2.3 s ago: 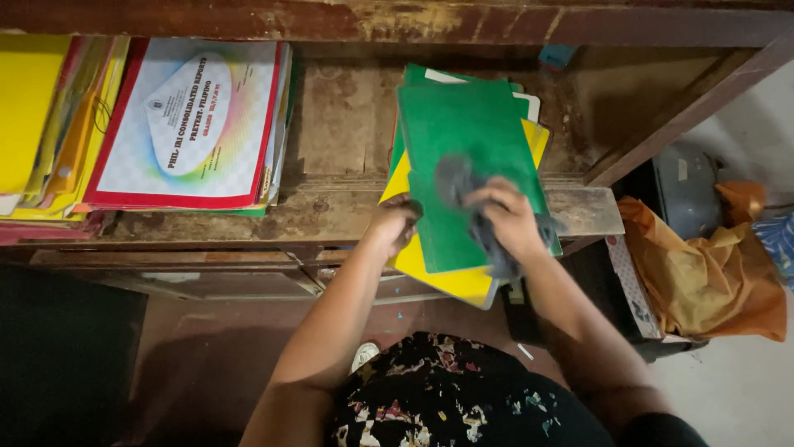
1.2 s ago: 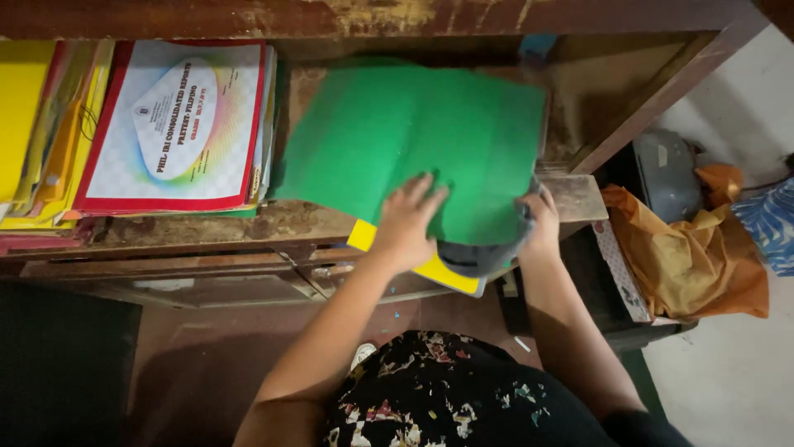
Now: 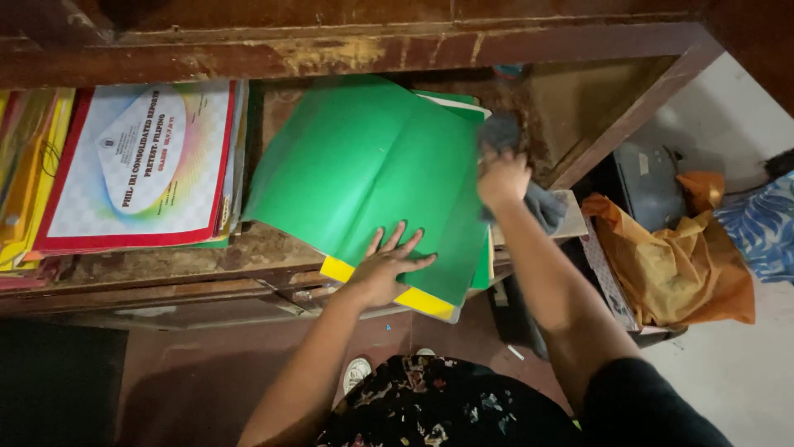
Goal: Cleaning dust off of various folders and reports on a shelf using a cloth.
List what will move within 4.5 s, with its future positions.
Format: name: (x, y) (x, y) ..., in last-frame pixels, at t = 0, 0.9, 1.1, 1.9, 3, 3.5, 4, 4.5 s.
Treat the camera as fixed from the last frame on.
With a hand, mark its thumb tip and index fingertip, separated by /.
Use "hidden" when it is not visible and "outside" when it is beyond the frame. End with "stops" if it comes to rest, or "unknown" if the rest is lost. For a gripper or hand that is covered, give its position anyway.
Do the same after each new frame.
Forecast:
green folder: (378, 184) (398, 201) (386, 205) (410, 187) (426, 205) (424, 214) (429, 222) (436, 228)
gray cloth: (515, 168) (439, 209) (468, 151) (497, 175) (464, 211) (446, 190) (468, 183) (473, 188)
left hand: (407, 290)/(435, 260) (396, 267)/(390, 244) (385, 277)/(387, 235) (411, 283)/(416, 212) (418, 290)/(428, 267) (406, 286)/(420, 277) (417, 310)/(423, 294) (336, 210)/(320, 208)
right hand: (481, 164)/(487, 150) (416, 222)/(392, 211) (438, 155)/(419, 139) (459, 179)/(450, 161) (442, 214)/(425, 197) (402, 185)/(399, 185) (424, 184)/(421, 164) (430, 188)/(433, 164)

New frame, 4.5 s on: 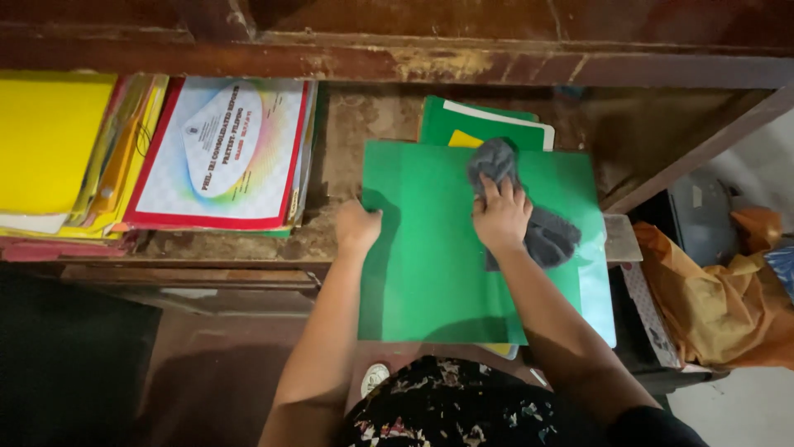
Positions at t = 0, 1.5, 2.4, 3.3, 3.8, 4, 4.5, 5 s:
green folder: (481, 242) (432, 188) (468, 191) (461, 176) (445, 173) (467, 176) (465, 204) (459, 211)
gray cloth: (524, 205) (485, 202) (472, 260) (457, 253) (406, 265) (416, 272) (487, 323) (567, 222)
left hand: (384, 216)/(367, 212) (353, 173)/(339, 159) (387, 255)/(405, 255) (382, 266)/(389, 259) (363, 243)/(365, 229) (391, 243)/(395, 225) (423, 269)/(411, 232) (424, 274)/(398, 233)
right hand: (479, 201)/(484, 178) (484, 204)/(509, 165) (426, 268)/(411, 245) (424, 250)/(403, 232) (386, 271)/(387, 222) (446, 221)/(477, 199) (529, 267)/(537, 265) (537, 231)/(552, 211)

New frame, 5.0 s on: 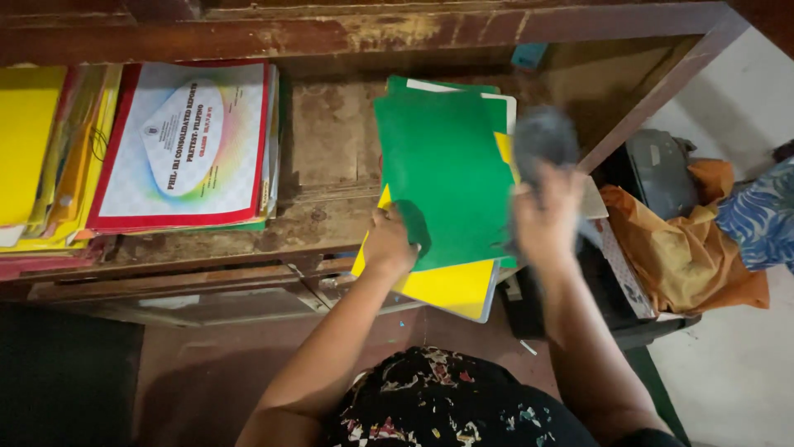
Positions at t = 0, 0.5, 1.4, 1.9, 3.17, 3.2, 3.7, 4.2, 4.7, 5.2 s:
green folder: (447, 180) (454, 171) (444, 163) (345, 151) (351, 162) (349, 162) (250, 142) (101, 139) (77, 129) (53, 111)
gray cloth: (546, 168) (476, 222) (487, 221) (499, 173) (523, 148) stops
left hand: (419, 246)/(389, 209) (426, 232)/(399, 209) (417, 225)/(394, 179) (315, 205)/(277, 166) (286, 218)/(275, 181) (283, 216)/(273, 180) (149, 181)/(130, 157) outside outside outside
right hand: (523, 188)/(536, 166) (477, 217)/(515, 172) (457, 246)/(461, 173) (477, 170)/(489, 136) (414, 188)/(418, 145) (415, 189)/(418, 147) (304, 178)/(299, 134) (151, 168)/(134, 121) (114, 142)/(116, 94) (94, 116)/(93, 54)

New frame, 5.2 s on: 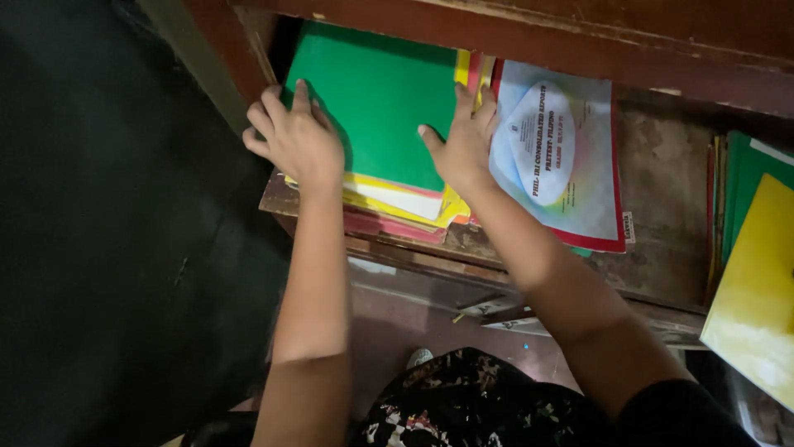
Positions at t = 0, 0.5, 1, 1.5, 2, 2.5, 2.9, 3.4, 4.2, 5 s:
green folder: (375, 109) (373, 111) (362, 120) stops
yellow folder: (757, 286) (757, 286) (757, 286) (757, 286) (757, 286) (767, 340) (731, 300) (722, 305) (776, 325) (772, 316)
gray cloth: outside outside outside outside outside outside (762, 312) outside (751, 286) (789, 350)
left hand: (312, 108)/(303, 89) (367, 138)/(361, 114) (413, 226)/(401, 165) (497, 274)/(522, 222) (697, 378)/(676, 309) (660, 349)/(663, 303) (679, 320)/(670, 268) (697, 356)/(697, 310) (760, 358)/(743, 322) (757, 388)/(728, 327)
right hand: (422, 134)/(460, 85) (392, 177)/(406, 141) (425, 239)/(436, 181) (510, 281)/(532, 216) (778, 347)/outside outside (768, 335)/(757, 294) (770, 290)/(783, 274) (717, 300)/(714, 271) (772, 360)/(757, 333)

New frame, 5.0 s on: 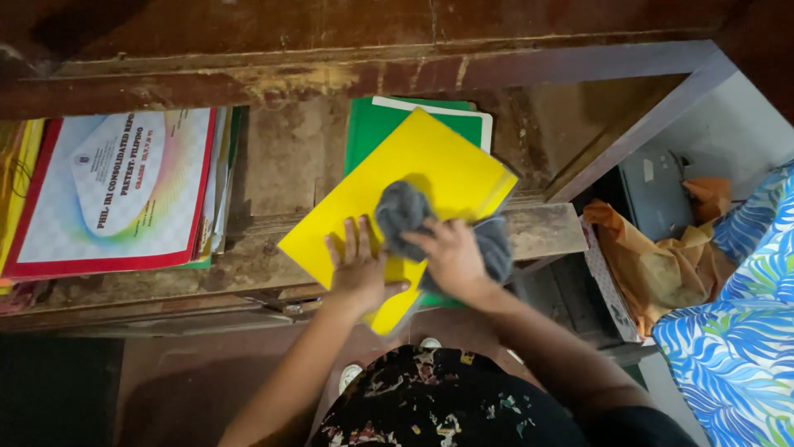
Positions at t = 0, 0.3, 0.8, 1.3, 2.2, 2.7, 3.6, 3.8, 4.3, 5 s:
yellow folder: (399, 217) (437, 197) (409, 218) (416, 221) (429, 204) (435, 192) (416, 199) (407, 198) (412, 173) (385, 201)
gray cloth: (440, 236) (491, 175) (449, 161) (377, 204) (446, 187) (439, 271) (495, 260) (516, 239) (513, 230) (478, 156)
left hand: (408, 284)/(385, 239) (444, 259)/(435, 207) (374, 253)/(371, 235) (380, 278)/(375, 252) (357, 244)/(334, 212) (349, 240)/(342, 211) (441, 257)/(435, 235) (427, 256)/(427, 235) (419, 211)/(421, 195) (321, 224)/(322, 215)
right hand: (433, 250)/(409, 234) (471, 181)/(472, 149) (434, 171)/(410, 150) (368, 222)/(340, 208) (429, 203)/(410, 178) (430, 297)/(414, 294) (498, 259)/(510, 223) (519, 247)/(535, 215) (512, 243)/(531, 212) (490, 204)/(475, 162)

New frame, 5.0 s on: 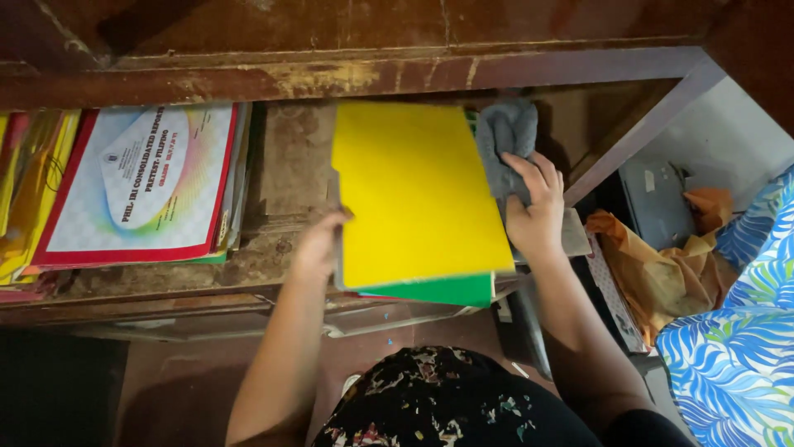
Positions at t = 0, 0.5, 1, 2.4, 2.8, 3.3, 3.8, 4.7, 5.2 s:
yellow folder: (416, 195) (427, 210) (440, 211) (439, 231) (438, 220) (424, 186) (424, 186) (431, 196) (425, 198)
gray cloth: (509, 151) (471, 200) (436, 200) (480, 154) (406, 205) (415, 233) (442, 238) (456, 250) (457, 257)
left hand: (352, 216)/(353, 209) (392, 237)/(384, 219) (396, 236)/(393, 218) (395, 242)/(384, 234) (389, 233)/(381, 224) (380, 215)/(385, 210) (380, 216)/(378, 216) (431, 234)/(411, 199) (438, 239)/(415, 199)
right hand: (519, 198)/(507, 156) (473, 217)/(452, 219) (412, 222)/(397, 204) (446, 146)/(444, 124) (396, 220)/(369, 201) (380, 261)/(377, 219) (411, 264)/(404, 250) (429, 204)/(434, 195) (430, 203)/(430, 199)

